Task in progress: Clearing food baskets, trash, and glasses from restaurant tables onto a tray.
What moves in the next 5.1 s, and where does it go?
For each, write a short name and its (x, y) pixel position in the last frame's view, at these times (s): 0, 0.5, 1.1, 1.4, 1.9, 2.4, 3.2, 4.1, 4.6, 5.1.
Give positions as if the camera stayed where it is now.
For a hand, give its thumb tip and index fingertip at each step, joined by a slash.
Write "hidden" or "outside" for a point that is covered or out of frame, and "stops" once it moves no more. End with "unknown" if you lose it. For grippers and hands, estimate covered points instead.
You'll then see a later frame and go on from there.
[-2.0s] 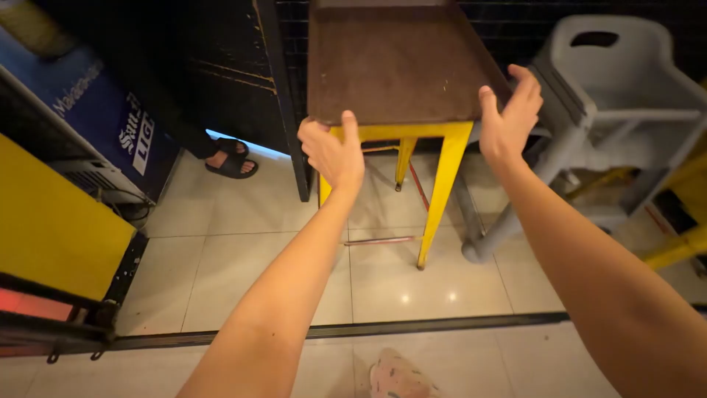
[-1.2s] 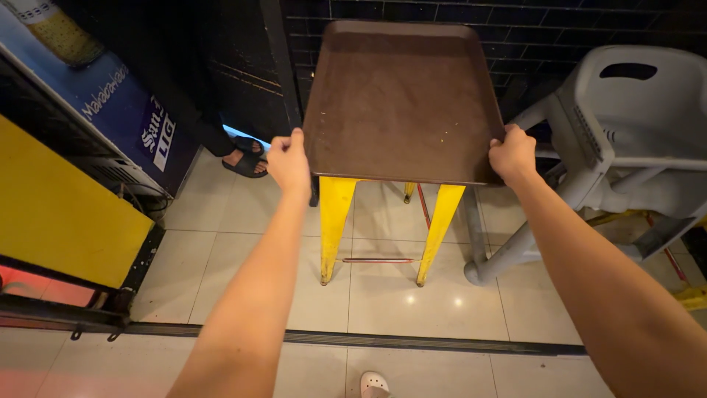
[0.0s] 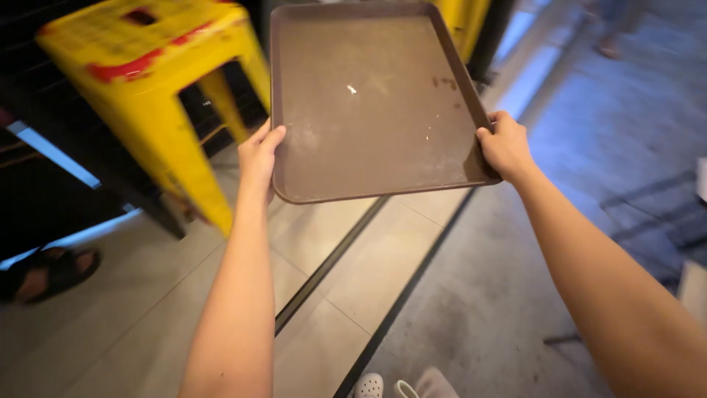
brown serving tray: (370, 102) (493, 147) outside outside outside outside outside outside outside outside
left hand: (282, 130)/(279, 116) (388, 148)/(392, 131) (561, 218)/(565, 202) (664, 273)/(670, 259) outside outside outside outside outside outside
right hand: (481, 130)/(490, 118) (610, 221)/(625, 211) outside outside outside outside outside outside outside outside

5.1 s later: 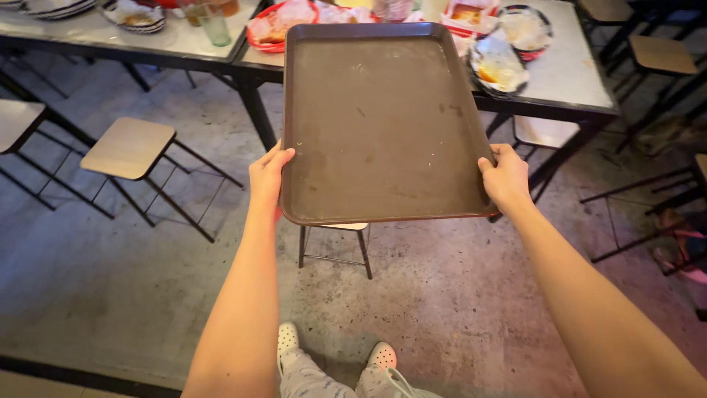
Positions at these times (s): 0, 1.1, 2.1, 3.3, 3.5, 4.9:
brown serving tray: (381, 122) (177, 98) (8, 124) outside outside outside
left hand: (291, 153)/(291, 137) (89, 159)/(89, 145) outside outside outside outside
right hand: (482, 159)/(490, 150) (292, 100)/(299, 92) (122, 98)/(130, 90) (2, 79)/(12, 74) (1, 78)/(11, 73) outside/(2, 9)

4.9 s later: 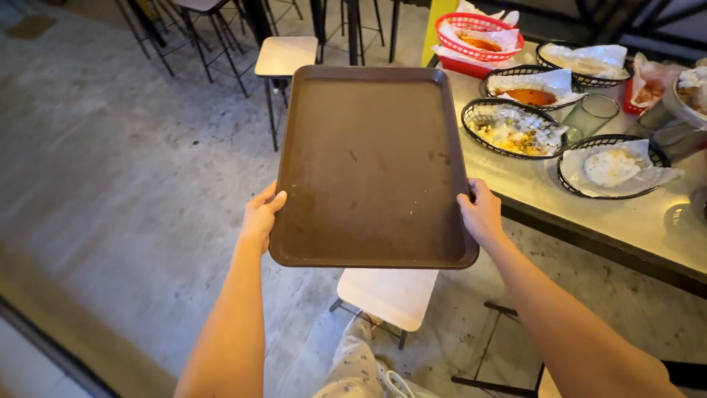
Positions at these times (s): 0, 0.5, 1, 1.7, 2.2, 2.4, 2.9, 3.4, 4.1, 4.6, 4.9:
brown serving tray: (372, 164) (377, 139) (374, 129) (385, 122) (389, 126) (386, 122) (388, 120) (397, 127) (404, 131) (421, 125) (421, 125)
black oval basket with rice scraps: (514, 128) (514, 128) (514, 128) (514, 128) (514, 128) (514, 128) (503, 131) (488, 120) (462, 118) (454, 119) (450, 121)
left hand: (283, 194)/(285, 178) (298, 150)/(302, 140) (303, 136)/(306, 128) (317, 130)/(318, 123) (322, 142)/(325, 138) (321, 140)/(325, 135) (322, 140)/(328, 139) (333, 151)/(339, 150) (351, 171)/(362, 163) (365, 175)/(355, 185) (400, 84)/(393, 92)
right hand: (462, 195)/(465, 182) (450, 173)/(456, 164) (437, 164)/(444, 157) (442, 155)/(450, 149) (452, 153)/(460, 146) (458, 143)/(469, 146) (495, 147)/(496, 149) (490, 137)/(490, 141) (479, 137)/(486, 142) (476, 136)/(483, 140) (477, 136)/(483, 136)

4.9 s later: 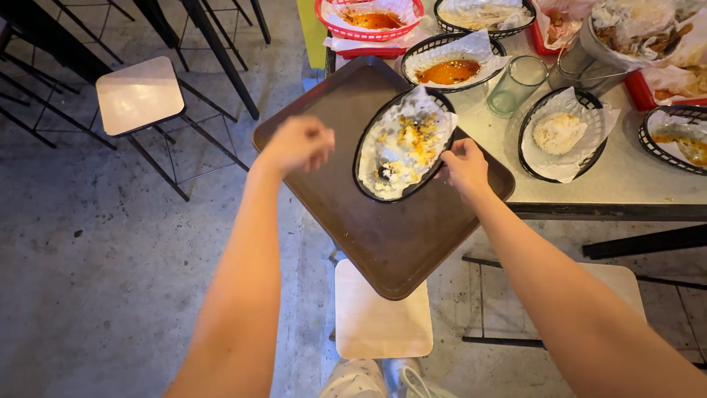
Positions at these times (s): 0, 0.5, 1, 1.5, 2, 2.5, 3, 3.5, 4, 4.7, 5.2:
paper liner with a lump of rice: (561, 133) (561, 133) (561, 133) (561, 133) (561, 133) (543, 134) (548, 138) (549, 142) (543, 143) (547, 144) (584, 104)
left hand: (332, 136)/(327, 147) (394, 125)/(374, 90) (396, 117)/(379, 93) (447, 79)/(435, 65) (512, 116)/(507, 101) (491, 156)/(501, 144) (539, 143)/(539, 138) (544, 146)/(548, 140) (559, 142)/(548, 140) (543, 159)/(542, 107) (575, 125)/(568, 69)
right hand: (443, 153)/(448, 149) (442, 154)/(447, 147) (434, 140)/(437, 132) (516, 72)/(537, 46) (590, 96)/(613, 80) (590, 114)/(590, 106) (558, 154)/(567, 126) (540, 176)/(564, 138) (544, 148)/(549, 135) (565, 136)/(566, 126) (607, 92)/(610, 83)

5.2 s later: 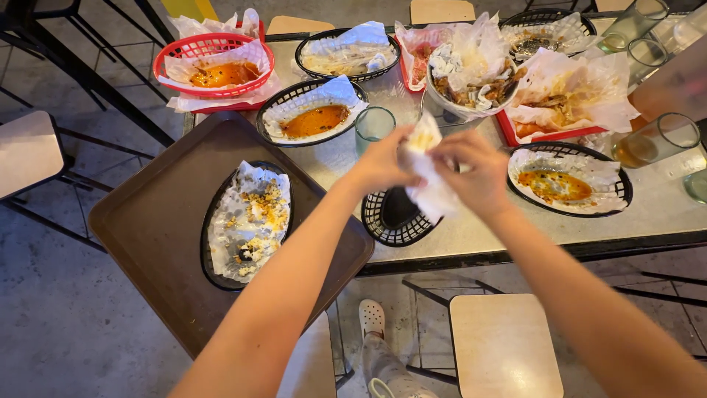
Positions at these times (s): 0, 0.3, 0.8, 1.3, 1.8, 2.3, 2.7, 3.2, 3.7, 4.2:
paper liner with a lump of rice: (425, 166) (458, 72) (465, 52) (463, 54) (462, 68) (458, 72) stops
clear plastic bag of food scraps: (471, 73) (471, 73) (471, 73) (471, 73) (471, 73) (471, 73) (459, 77) (459, 80) (451, 87) (450, 86)
left hand: (423, 186)/(413, 126) (448, 108)/(423, 20) (454, 85)/(433, 31) (458, 89)/(445, 40) (451, 99)/(447, 56) (424, 77)/(411, 63) (422, 98)/(414, 100) (415, 105)/(411, 111) (400, 104)/(399, 105) (399, 88)/(392, 83)
right hand: (435, 159)/(433, 151) (473, 72)/(471, 64) (474, 52)/(473, 32) (465, 75)/(472, 48) (460, 87)/(470, 71) (464, 77)/(471, 67) (471, 54)/(476, 43) (493, 70)/(494, 70) (487, 91)/(486, 99) (492, 93)/(492, 92)

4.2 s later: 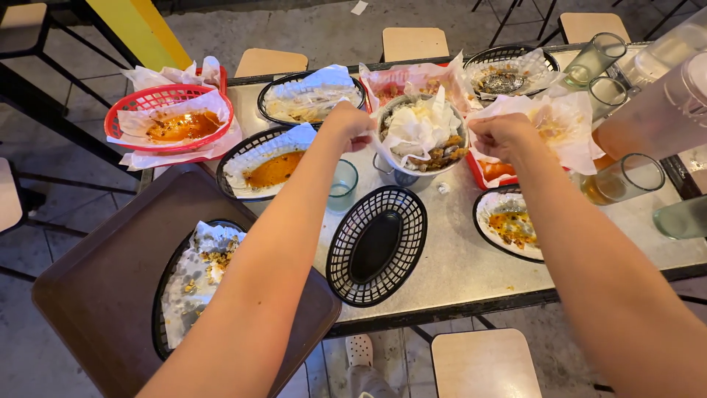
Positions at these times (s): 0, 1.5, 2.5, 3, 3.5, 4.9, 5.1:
clear plastic bag of food scraps: (421, 136) (421, 138) (425, 134) (425, 132) (424, 128) (429, 103) (429, 103)
left hand: (375, 125)/(368, 119) (386, 144)/(385, 148) (406, 155)/(406, 158) (388, 98)/(358, 101) (390, 121)/(369, 118) (207, 120)/(187, 111) (230, 169)/(182, 137)
right hand: (471, 124)/(471, 123) (469, 134)/(468, 139) (486, 121)/(489, 114) (462, 115)/(479, 113) (455, 103)/(465, 93) (279, 116)/(287, 71) (272, 165)/(272, 107)

